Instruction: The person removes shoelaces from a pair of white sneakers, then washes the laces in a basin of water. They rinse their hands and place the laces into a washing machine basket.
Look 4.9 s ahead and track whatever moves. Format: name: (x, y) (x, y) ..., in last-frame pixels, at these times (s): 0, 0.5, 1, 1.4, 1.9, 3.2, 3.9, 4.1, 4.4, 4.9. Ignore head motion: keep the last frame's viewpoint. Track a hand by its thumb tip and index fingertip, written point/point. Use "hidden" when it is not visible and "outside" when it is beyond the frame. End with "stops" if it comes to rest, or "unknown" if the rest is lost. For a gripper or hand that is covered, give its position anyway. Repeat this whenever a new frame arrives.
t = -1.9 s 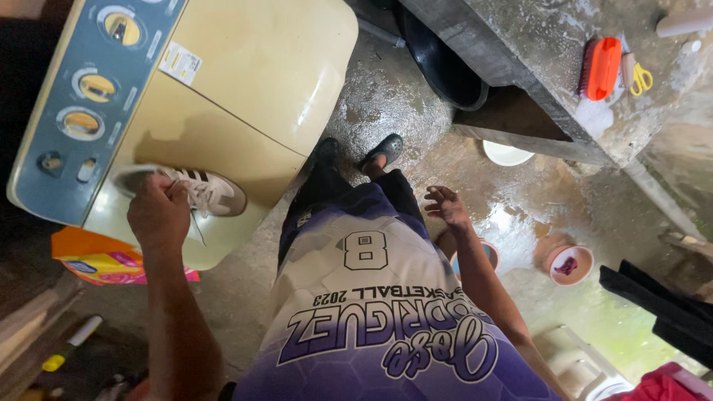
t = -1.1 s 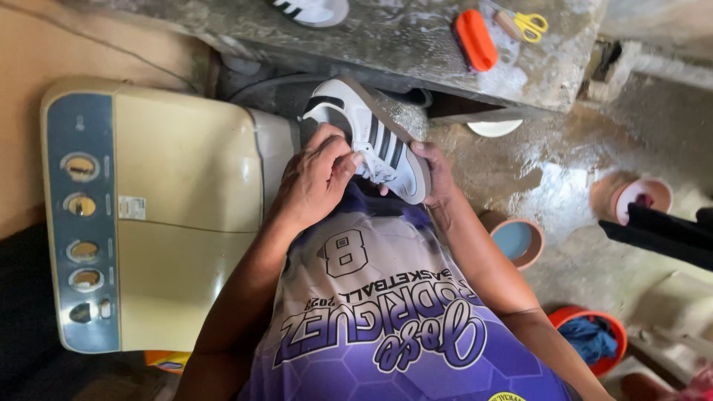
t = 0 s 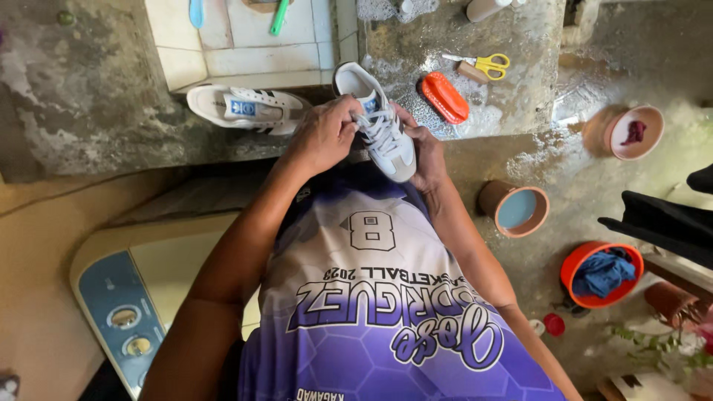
white sneaker with black stripes: (375, 121) (367, 100) (359, 102) (363, 106) (368, 104) (358, 109) (372, 100) (372, 97) (369, 99) (371, 92)
white shoelace: (381, 133) (365, 115) (361, 117) (381, 118) (387, 122) (361, 126) (373, 116) (372, 113) (357, 104) (361, 110)
left hand: (354, 123)/(356, 109) (356, 115)/(355, 99) (354, 109)/(348, 96) (355, 112)/(350, 96) (373, 119)/(369, 118) (340, 105)/(341, 101) (372, 106)/(368, 99) (364, 89)/(358, 86) (313, 49)/(296, 14) (361, 117)/(352, 65)
right hand: (406, 128)/(384, 102) (373, 110)/(373, 106) (411, 102)/(396, 108) (472, 125)/(455, 125) (414, 111)/(408, 94) (380, 112)/(377, 107) (400, 104)/(389, 100) (399, 105)/(389, 101) (392, 111)/(387, 104) (373, 113)/(375, 116)

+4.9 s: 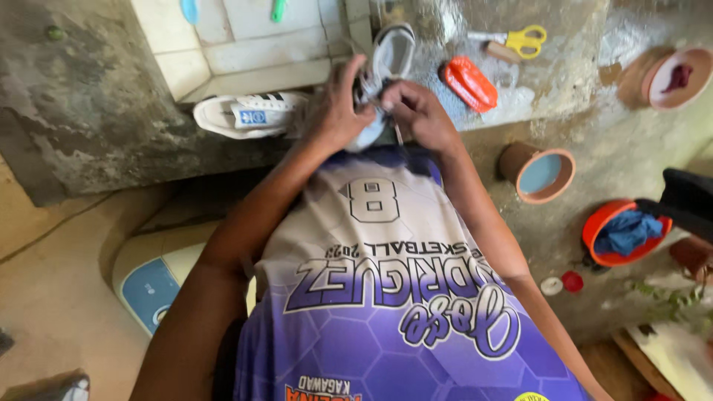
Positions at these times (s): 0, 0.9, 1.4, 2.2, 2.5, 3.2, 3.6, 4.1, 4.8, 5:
white sneaker with black stripes: (381, 80) (373, 72) (375, 90) (372, 88) (369, 87) (372, 88) (375, 78) (383, 91) (364, 83) (369, 81)
white shoelace: (372, 100) (380, 97) (366, 108) (373, 109) (362, 105) (342, 98) (369, 102) (382, 113) (368, 109) (374, 108)
left hand: (372, 107)/(359, 53) (365, 105)/(364, 82) (336, 104)/(334, 94) (359, 88)/(357, 83) (334, 91)/(329, 75) (257, 67)/(242, 58) (369, 104)/(348, 79) (383, 114)/(366, 88) (360, 106)/(337, 78) (362, 108)/(339, 78)
right hand: (385, 103)/(388, 106) (409, 97)/(392, 79) (400, 90)/(400, 85) (394, 97)/(391, 91) (389, 96)/(391, 90) (401, 92)/(396, 87) (386, 107)/(387, 95) (398, 99)/(392, 100) (383, 101)/(391, 109) (382, 105)/(388, 106)

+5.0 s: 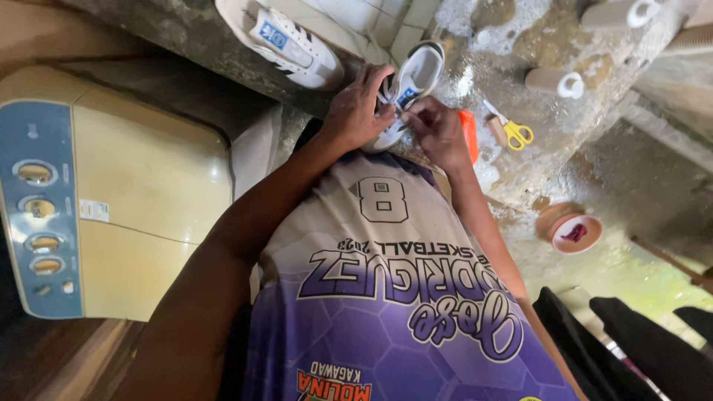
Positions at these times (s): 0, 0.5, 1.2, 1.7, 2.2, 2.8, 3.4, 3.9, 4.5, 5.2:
white sneaker with black stripes: (408, 91) (402, 96) (407, 95) (406, 97) (407, 100) (414, 87) (422, 127) (431, 146) (477, 196) (469, 169)
white shoelace: (397, 117) (412, 115) (427, 129) (394, 121) (392, 121) (397, 125) (427, 133) (475, 182) (559, 249) (417, 217)
left hand: (389, 111)/(387, 72) (384, 110)/(386, 66) (388, 114)/(397, 98) (385, 117)/(387, 112) (391, 107)/(383, 101) (396, 119)/(398, 96) (418, 126)/(416, 119) (467, 177)/(472, 172) (540, 246)/(544, 236) (509, 178)/(499, 161)
right hand: (404, 119)/(409, 122) (434, 132)/(428, 127) (455, 142)/(459, 122) (419, 114)/(422, 109) (419, 115)/(424, 114) (393, 201)/(389, 197) (446, 149)/(406, 122) (459, 166)/(431, 149) (497, 222)/(469, 196) (419, 214)/(436, 169)

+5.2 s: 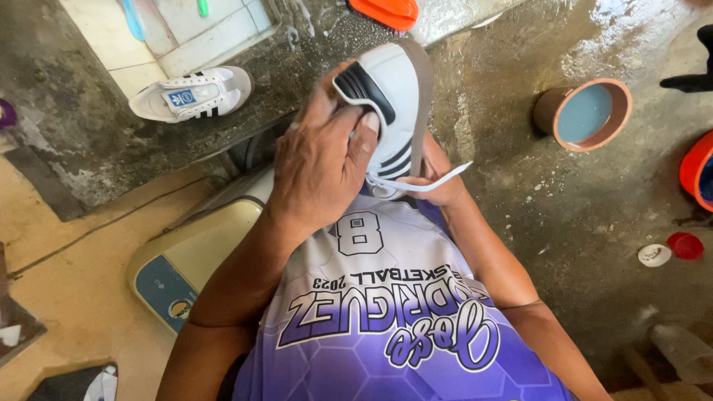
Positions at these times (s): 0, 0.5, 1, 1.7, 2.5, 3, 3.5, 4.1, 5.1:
white sneaker with black stripes: (390, 117) (360, 123) (359, 115) (357, 117) (441, 97) (449, 104) (426, 109) (450, 105) (412, 101)
white shoelace: (407, 184) (393, 191) (403, 181) (401, 178) (428, 156) (434, 162) (431, 140) (400, 103) (401, 128)
left hand: (375, 122)/(365, 107) (345, 136)/(358, 114) (343, 131)/(353, 121) (350, 119)/(355, 102) (441, 153)/(422, 118) (442, 147)/(415, 95) (420, 151)/(414, 125) (297, 65)/(309, 59) (389, 113)/(389, 104)
right hand: (400, 183)/(402, 121) (372, 185)/(390, 98) (382, 173)/(391, 89) (383, 172)/(385, 87) (448, 146)/(424, 96) (459, 142)/(430, 97) (458, 149)/(428, 121) (497, 109)/(438, 83) (451, 100)/(409, 93)

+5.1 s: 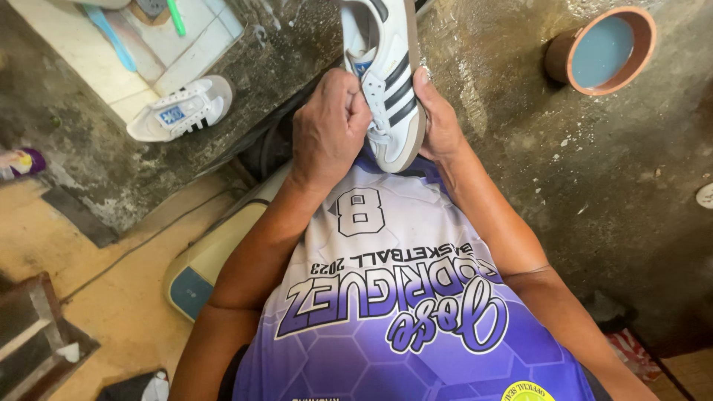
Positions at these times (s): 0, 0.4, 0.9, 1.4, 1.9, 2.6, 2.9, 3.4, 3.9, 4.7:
white sneaker with black stripes: (385, 78) (399, 79) (375, 81) (373, 79) (369, 63) (293, 102) (279, 100) (250, 92) (240, 106) (248, 94)
white shoelace: (373, 109) (347, 95) (353, 101) (353, 127) (354, 134) (262, 159) (216, 217) (219, 174) (259, 154) (216, 170)
left hand: (358, 96)/(355, 87) (303, 76)/(295, 60) (365, 137)/(348, 126) (366, 127)/(347, 130) (330, 139)/(343, 132) (269, 171)/(256, 171) (243, 278)/(245, 273) (219, 175)/(193, 175) (246, 158)/(229, 153) (237, 171)/(194, 162)
right hand: (425, 68)/(381, 70) (440, 57)/(382, 66) (398, 85)/(399, 39) (392, 91)/(407, 42) (392, 78)/(380, 39) (312, 96)/(292, 93) (293, 71)/(269, 70) (263, 71)/(239, 66) (257, 106)/(234, 63) (261, 68)/(240, 73)

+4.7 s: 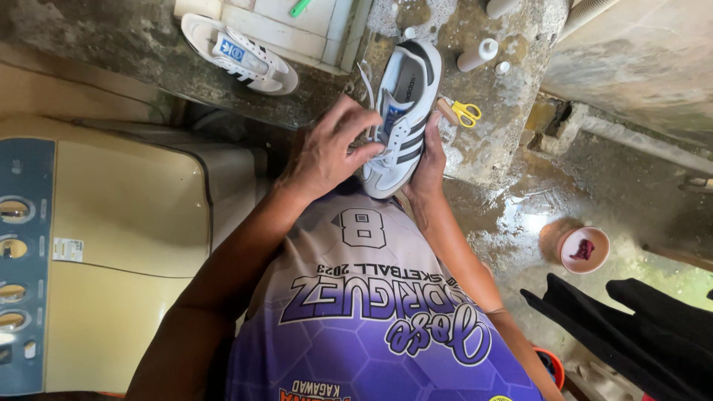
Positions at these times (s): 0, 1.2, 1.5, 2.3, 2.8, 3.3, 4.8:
white sneaker with black stripes: (402, 117) (392, 119) (398, 125) (411, 157) (405, 174) (398, 167) (405, 162)
white shoelace: (374, 136) (340, 136) (374, 140) (436, 185) (418, 204) (392, 186) (407, 192)
left hand: (381, 150)/(377, 118) (298, 54)/(293, 47) (375, 142)/(370, 129) (416, 199)/(420, 186) (402, 208)/(400, 192) (391, 183)/(397, 173) (374, 196)/(378, 204)
right hand: (437, 119)/(410, 104) (425, 113)/(401, 96) (428, 118)/(408, 106) (439, 144)/(411, 143) (431, 154)/(399, 159) (420, 153)/(404, 154) (430, 144)/(399, 146)

